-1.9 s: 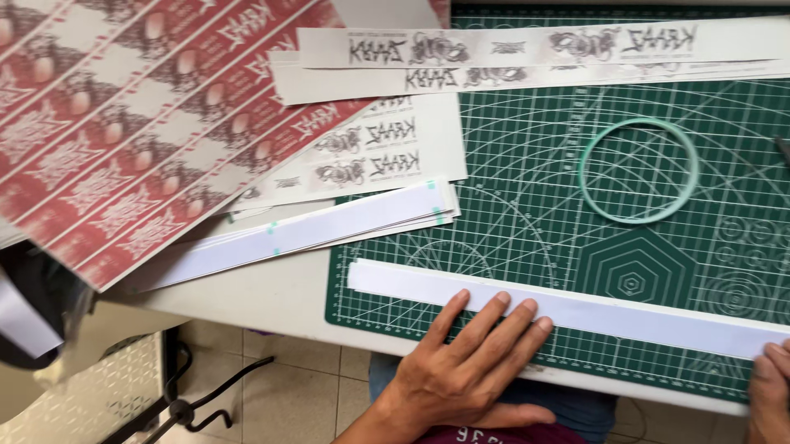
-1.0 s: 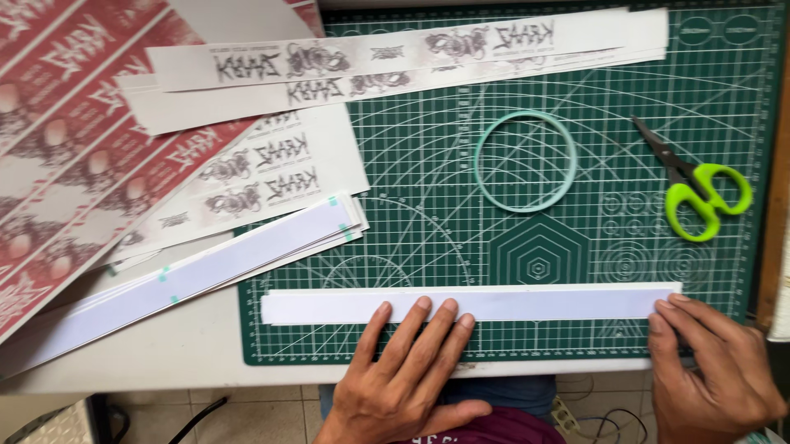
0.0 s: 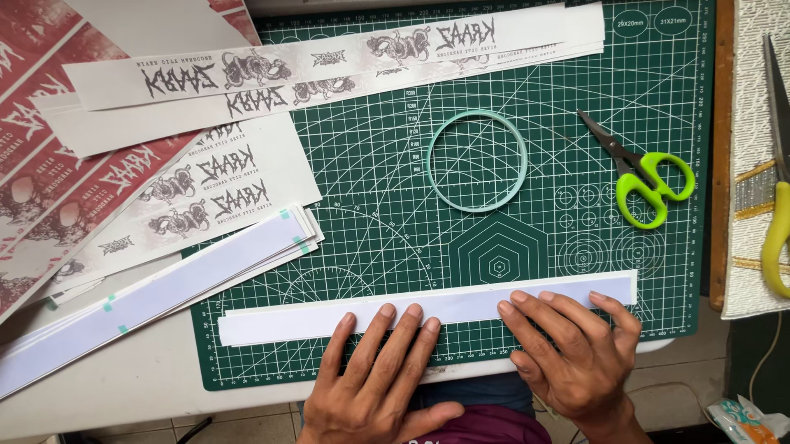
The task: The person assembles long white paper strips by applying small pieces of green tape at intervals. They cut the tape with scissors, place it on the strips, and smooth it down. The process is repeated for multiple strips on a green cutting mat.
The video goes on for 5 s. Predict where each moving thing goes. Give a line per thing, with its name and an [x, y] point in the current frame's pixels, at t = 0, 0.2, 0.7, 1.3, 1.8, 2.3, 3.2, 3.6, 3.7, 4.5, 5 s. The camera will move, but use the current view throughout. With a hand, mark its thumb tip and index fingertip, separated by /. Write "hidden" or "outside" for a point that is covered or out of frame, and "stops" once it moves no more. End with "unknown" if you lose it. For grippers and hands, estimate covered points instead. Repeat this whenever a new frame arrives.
green tape roll: [478, 162] [478, 162] [478, 162] [478, 162] [478, 162] [478, 162] [478, 162] [478, 162] [478, 162] [584, 238] [563, 417]
left hand: [460, 415]/[429, 327] [460, 415]/[429, 327] [458, 408]/[427, 326] [459, 404]/[429, 324] [438, 396]/[399, 307] [360, 392]/[310, 310] [357, 382]/[299, 311] [332, 354]/[298, 305] [334, 360]/[298, 309] [543, 305]/[549, 274] outside/[539, 421]
right hand: [511, 352]/[503, 309] [511, 352]/[502, 309] [512, 353]/[506, 310] [587, 339]/[586, 302] [565, 281]/[559, 264] [574, 279]/[570, 261] [579, 301]/[589, 274] [610, 322]/[624, 278] [614, 331]/[626, 287] [626, 407]/[624, 371] outside/[575, 397]

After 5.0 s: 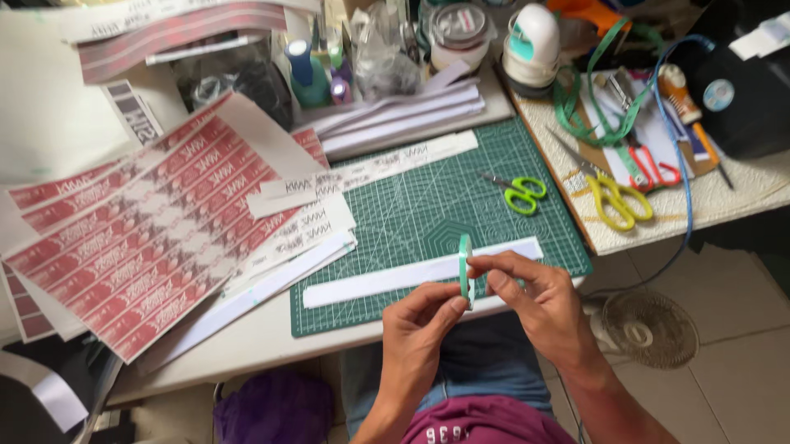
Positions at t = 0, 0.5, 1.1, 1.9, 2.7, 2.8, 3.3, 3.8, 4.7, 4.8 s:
green tape roll: [465, 270] [441, 274] [426, 282] [423, 278] [456, 306] [457, 312] [450, 344] [447, 359] [413, 382] [410, 377]
left hand: [461, 302]/[465, 290] [447, 297]/[451, 279] [459, 315]/[450, 295] [455, 315]/[447, 290] [472, 335]/[452, 281] [479, 344]/[454, 284] [473, 377]/[457, 295] [472, 385]/[457, 308] [418, 400]/[415, 321] [412, 396]/[409, 317]
right hand: [491, 277]/[472, 263] [460, 317]/[456, 277] [464, 311]/[462, 286] [465, 308]/[466, 290] [465, 302]/[473, 291] [466, 303]/[474, 291] [464, 303]/[472, 295] [462, 311]/[468, 305] [523, 202]/[519, 180] [520, 211]/[514, 190]

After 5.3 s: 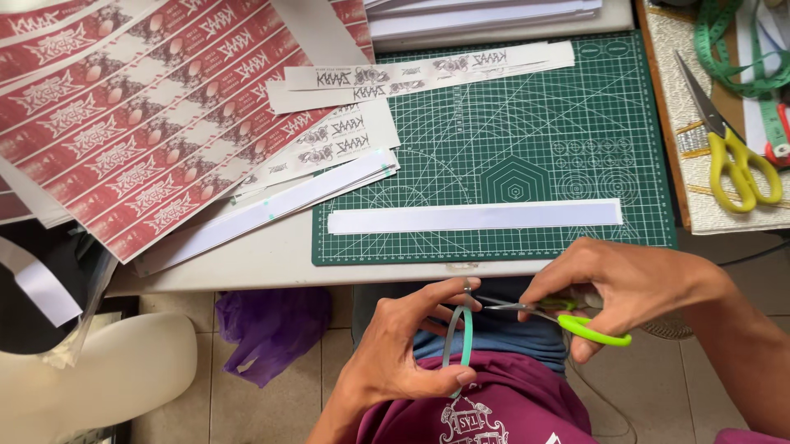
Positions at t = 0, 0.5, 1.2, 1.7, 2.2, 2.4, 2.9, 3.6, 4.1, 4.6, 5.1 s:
green tape roll: [459, 345] [467, 347] [468, 346] [469, 348] [466, 334] [467, 319] [475, 326] [478, 346] [465, 345] [471, 356] [473, 359]
small green-handled scissors: [554, 317] [550, 316] [551, 313] [549, 315] [592, 303] [539, 296] [518, 283] [513, 273] [557, 308] [553, 328] [549, 321]
left hand: [469, 375]/[472, 277] [481, 382]/[484, 283] [481, 383]/[484, 283] [483, 385]/[485, 285] [483, 370]/[465, 256] [491, 356]/[458, 250] [495, 365]/[466, 263] [494, 379]/[463, 266] [479, 384]/[441, 263] [483, 398]/[453, 275] [485, 399]/[460, 274]
right hand: [585, 369]/[527, 312] [581, 366]/[518, 312] [577, 361]/[523, 308] [573, 361]/[519, 309] [585, 363]/[530, 299] [508, 322]/[498, 273] [486, 304]/[488, 270] [483, 294]/[483, 258] [541, 350]/[515, 296] [568, 382]/[520, 322] [556, 367]/[515, 317]

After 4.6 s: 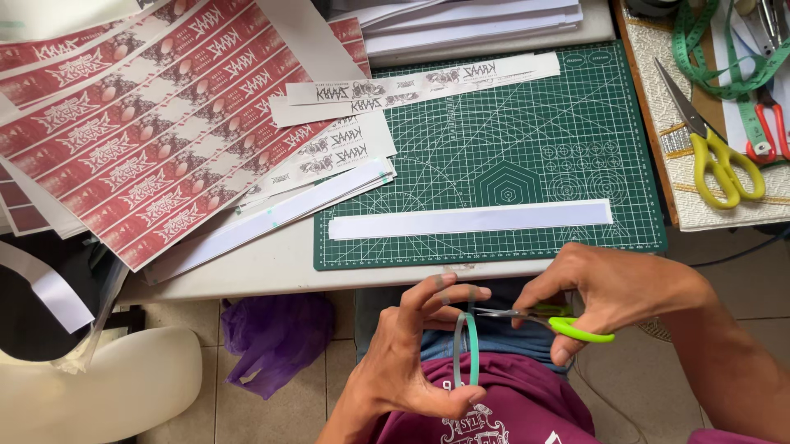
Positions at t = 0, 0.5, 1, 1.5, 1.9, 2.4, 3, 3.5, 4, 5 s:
green tape roll: [467, 350] [469, 353] [467, 323] [466, 321] [472, 322] [466, 334] [457, 342] stops
small green-handled scissors: [546, 321] [541, 315] [544, 273] [502, 280] [501, 268] [502, 265] [547, 309] [533, 326] [533, 319] [544, 314]
left hand: [480, 391]/[447, 272] [482, 393]/[454, 271] [491, 362]/[437, 263] [493, 359]/[442, 270] [500, 361]/[442, 265] [490, 362]/[443, 265] [469, 379]/[411, 267] [474, 385]/[427, 273] [474, 384]/[430, 273] [463, 374]/[426, 258]
right hand: [562, 373]/[516, 319] [550, 360]/[511, 315] [523, 317]/[501, 265] [478, 305]/[465, 237] [484, 288]/[480, 211] [481, 282]/[471, 208] [537, 358]/[503, 305] [545, 380]/[501, 326] [541, 368]/[499, 318] [553, 359]/[513, 312]

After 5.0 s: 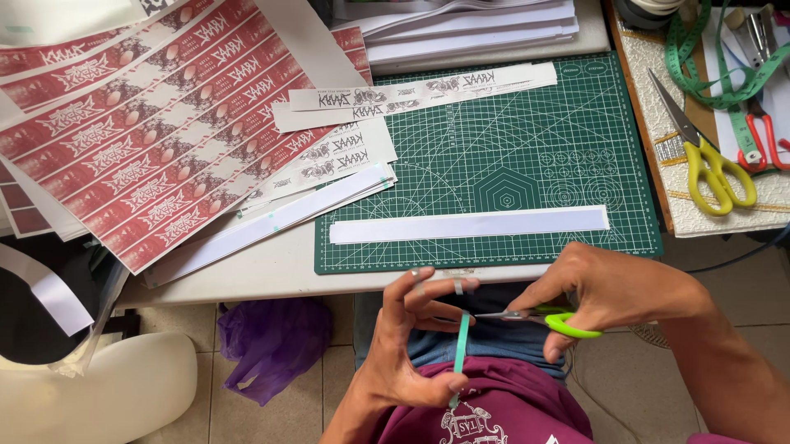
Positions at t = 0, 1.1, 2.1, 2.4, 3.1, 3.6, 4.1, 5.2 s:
green tape roll: [460, 350] [464, 234] [526, 117] stops
small green-handled scissors: [543, 319] [598, 131] stops
small piece of green tape: [458, 287] [430, 173] [428, 203] [442, 210] [492, 205] [478, 211] hidden hidden
left hand: [464, 378]/[427, 263] [473, 252]/[394, 163] [434, 242]/[392, 188] [443, 248]/[405, 194] [474, 275]/[478, 242] [487, 291]/[493, 249] [493, 294]/[497, 251] [497, 293]/[496, 253]
right hand: [553, 364]/[513, 317] [512, 243]/[499, 221] [493, 180]/[487, 160] [458, 212]/[457, 186] [495, 204]/[493, 179] [485, 211]/[480, 186] [546, 229]/[557, 203] [601, 260]/[616, 241]

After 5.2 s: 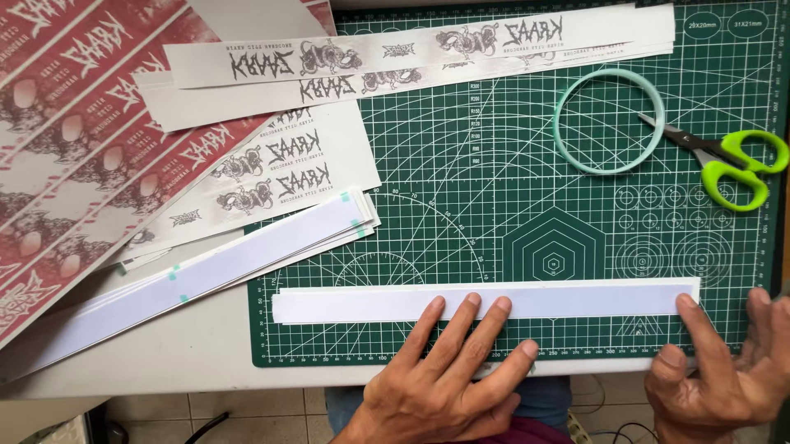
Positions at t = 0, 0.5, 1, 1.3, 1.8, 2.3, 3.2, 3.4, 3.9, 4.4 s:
left hand: [522, 394]/[528, 344] [521, 392]/[531, 334] [527, 400]/[539, 337] [534, 399]/[547, 338] [531, 402]/[536, 341] [531, 397]/[537, 342] [535, 398]/[539, 342] [532, 399]/[538, 342] [532, 402]/[525, 346] [531, 404]/[521, 349]

